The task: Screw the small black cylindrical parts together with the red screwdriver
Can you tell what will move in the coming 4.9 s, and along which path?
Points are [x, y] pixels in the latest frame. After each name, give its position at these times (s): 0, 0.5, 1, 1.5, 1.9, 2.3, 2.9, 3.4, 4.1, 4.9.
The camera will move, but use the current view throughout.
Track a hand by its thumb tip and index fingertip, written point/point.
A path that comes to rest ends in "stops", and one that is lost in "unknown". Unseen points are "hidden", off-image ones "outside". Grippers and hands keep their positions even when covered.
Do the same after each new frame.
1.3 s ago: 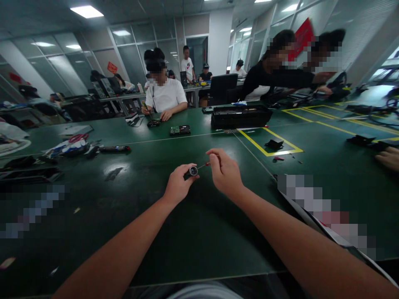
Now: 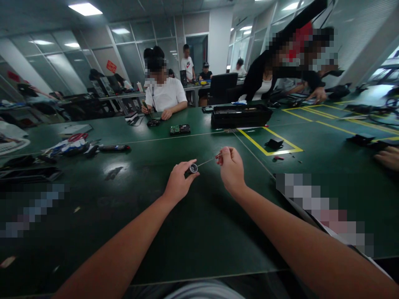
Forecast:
red screwdriver: [214, 158] [207, 160] [206, 163] [205, 164] [204, 164] [205, 164] [206, 163] [211, 160] [210, 160] [219, 148]
small black cylinder with silver rim: [191, 170] [192, 171] [191, 171] [189, 171] [189, 171] [188, 171] [189, 171] [192, 170] [192, 172] [182, 163]
left hand: [197, 173]/[197, 161] [197, 174]/[198, 163] [196, 174]/[195, 163] [194, 173]/[194, 163] [194, 174]/[194, 163] [195, 174]/[194, 164] [195, 174]/[195, 164] [197, 173]/[196, 162] [198, 175]/[198, 163] [189, 164]/[189, 157]
right hand: [224, 147]/[219, 153] [209, 153]/[209, 157] [209, 156]/[204, 154] [209, 155]/[206, 158] [206, 158]/[205, 160] [207, 158]/[205, 160] [210, 155]/[206, 157] [219, 149]/[216, 155] [215, 152]/[213, 155] [226, 147]/[225, 145]

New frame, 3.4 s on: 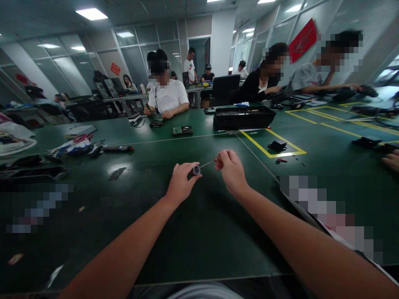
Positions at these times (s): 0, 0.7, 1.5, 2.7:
red screwdriver: [214, 161] [213, 162] [221, 150] [218, 150]
small black cylinder with silver rim: [194, 171] [194, 173] [185, 164] hidden
left hand: [199, 174]/[199, 163] [200, 176]/[200, 165] [192, 165]/[191, 158] [192, 166]/[195, 168]
right hand: [222, 151]/[218, 156] [218, 154]/[216, 156] [228, 149]/[228, 147] [224, 150]/[225, 148]

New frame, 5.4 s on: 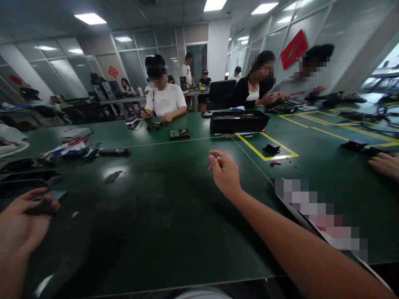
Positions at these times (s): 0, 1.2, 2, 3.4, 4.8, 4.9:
red screwdriver: [210, 163] [202, 166] [199, 168] [201, 170] [207, 166] [207, 167]
small black cylinder with silver rim: [41, 207] [179, 175] [182, 175] [185, 177] [188, 176] [188, 177]
left hand: [55, 198]/[54, 189] [184, 178]/[185, 167] [187, 179]/[188, 167] [188, 180]/[191, 169] [191, 180]/[194, 169] [191, 180]/[194, 169]
right hand: [210, 157]/[209, 153] [207, 163]/[205, 161] [202, 168]/[199, 165] [203, 165]/[201, 166] [211, 159]/[209, 162] [211, 160]/[209, 162]

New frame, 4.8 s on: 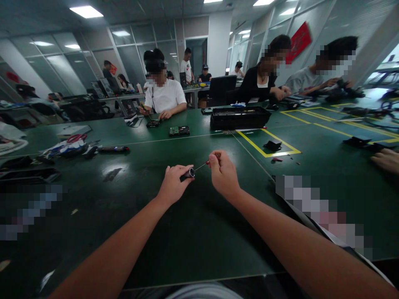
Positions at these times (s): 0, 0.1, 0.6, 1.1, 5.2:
small black cylinder with silver rim: [188, 174] [188, 174] [189, 174] [176, 165] hidden
left hand: [191, 177]/[194, 166] [191, 177]/[194, 166] [192, 177]/[194, 166] [181, 167]/[180, 157] unknown
right hand: [211, 156]/[209, 159] [211, 156]/[209, 158] [214, 154]/[212, 156] [218, 151]/[215, 154] [213, 154]/[210, 157]

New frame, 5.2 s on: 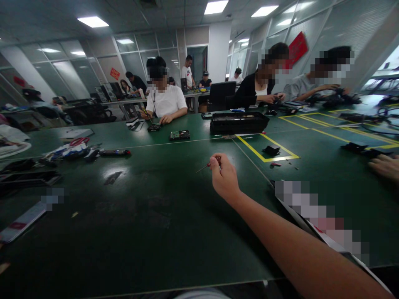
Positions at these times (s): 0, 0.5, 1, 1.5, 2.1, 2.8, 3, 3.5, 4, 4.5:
small black cylinder with silver rim: hidden hidden hidden [161, 169] [188, 177] stops
right hand: [212, 159]/[209, 161] [212, 158]/[209, 161] [206, 159]/[205, 158] [208, 161]/[206, 156] [210, 160]/[208, 162] [205, 161]/[206, 163] [207, 158]/[207, 162] [204, 163]/[203, 167] [208, 161]/[203, 160] [209, 159]/[207, 160]

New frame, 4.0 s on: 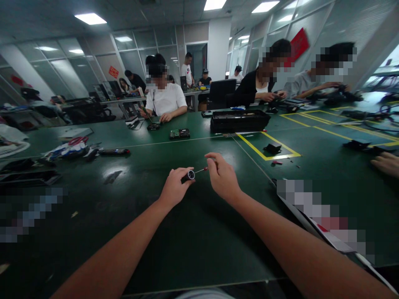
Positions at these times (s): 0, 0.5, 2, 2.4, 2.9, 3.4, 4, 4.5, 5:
red screwdriver: [205, 169] [206, 164] [209, 164] [209, 164] [209, 166] [207, 167] [210, 163] [214, 163] [210, 164]
right hand: [209, 160]/[204, 159] [210, 158]/[208, 159] [214, 154]/[211, 159] [213, 155]/[211, 160] [213, 155]/[210, 162] [213, 160]/[210, 157] [216, 155]/[212, 160] [220, 153]/[215, 159] [213, 156]/[210, 161]

